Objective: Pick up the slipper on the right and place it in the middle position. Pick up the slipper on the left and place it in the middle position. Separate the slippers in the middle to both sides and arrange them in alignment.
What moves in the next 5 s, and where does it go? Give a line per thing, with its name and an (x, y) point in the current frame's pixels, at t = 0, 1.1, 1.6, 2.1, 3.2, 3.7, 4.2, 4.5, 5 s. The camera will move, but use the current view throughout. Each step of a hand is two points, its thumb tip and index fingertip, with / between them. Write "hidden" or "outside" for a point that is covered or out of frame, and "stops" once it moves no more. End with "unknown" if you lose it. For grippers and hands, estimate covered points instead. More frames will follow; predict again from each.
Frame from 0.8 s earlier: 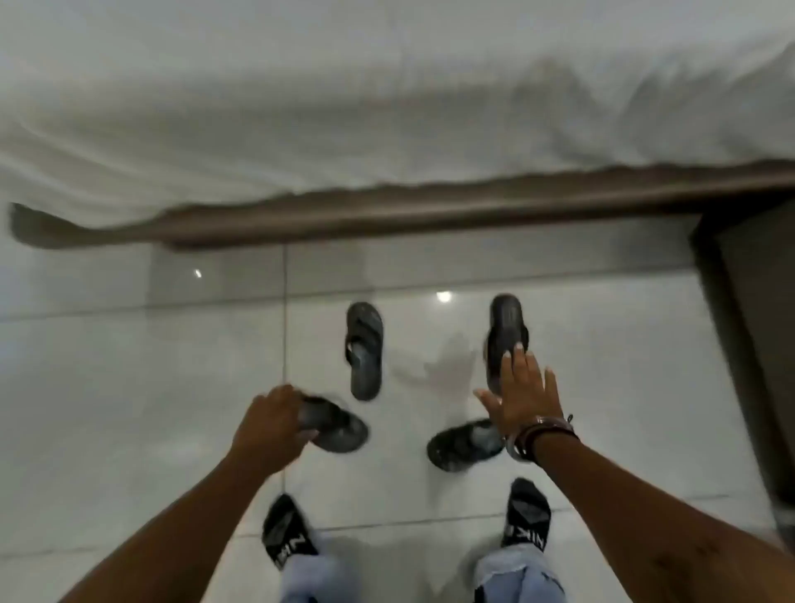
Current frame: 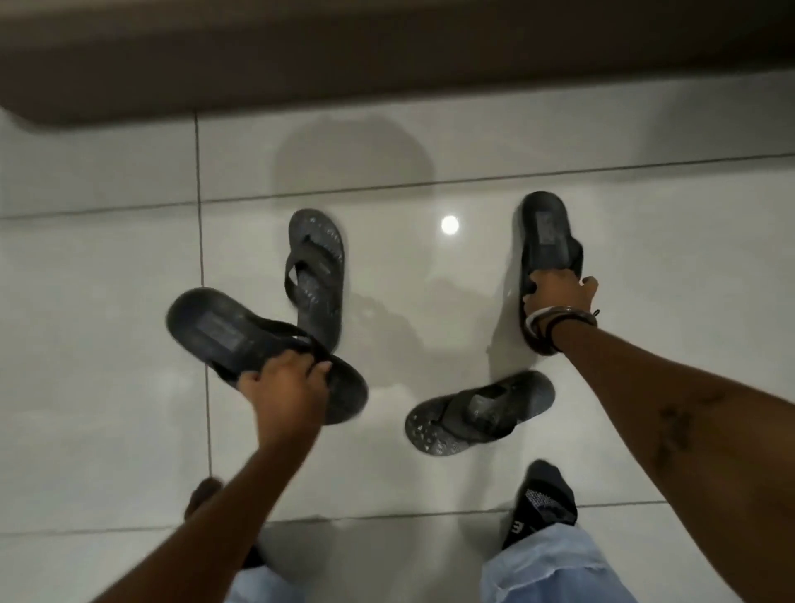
black flip-flop with silver stud: (267, 354) (495, 279) stops
black flip-flop with heel label: (549, 271) (566, 275) stops
gray patterned flip-flop: (316, 280) (316, 280) (314, 278) (311, 280) (293, 286) (291, 286) (175, 270) stops
gray patterned flip-flop: (479, 413) (487, 408) (467, 402) (384, 376) (359, 288) (340, 289) (222, 267) (225, 265) (231, 264)
left hand: (316, 359)/(317, 371) (336, 300)/(360, 278) (294, 278)/(324, 261) (290, 284)/(273, 282) (342, 269)/(309, 283) (314, 281)/(309, 285) (191, 250)/(184, 260) (197, 241)/(181, 255) (204, 257)/(184, 261)
right hand: (534, 292)/(532, 281) (446, 403)/(479, 406) (436, 411)/(449, 421) (365, 392)/(372, 390) (404, 293)/(414, 265) (406, 333)/(416, 272) stops

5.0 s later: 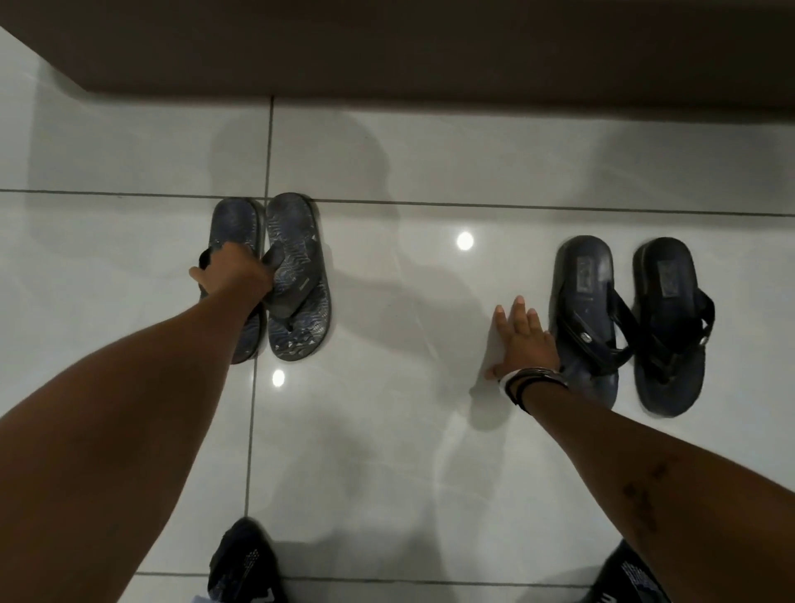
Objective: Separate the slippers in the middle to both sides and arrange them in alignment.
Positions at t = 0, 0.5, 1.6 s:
black flip-flop with silver stud: (588, 323) (581, 323) (624, 292)
black flip-flop with heel label: (670, 326) (669, 321) (693, 295)
left hand: (271, 267)/(251, 270) (390, 259)/(364, 235) (508, 303)/(466, 270)
right hand: (489, 374)/(502, 305) (611, 302)/(633, 289) (684, 296)/(687, 295)

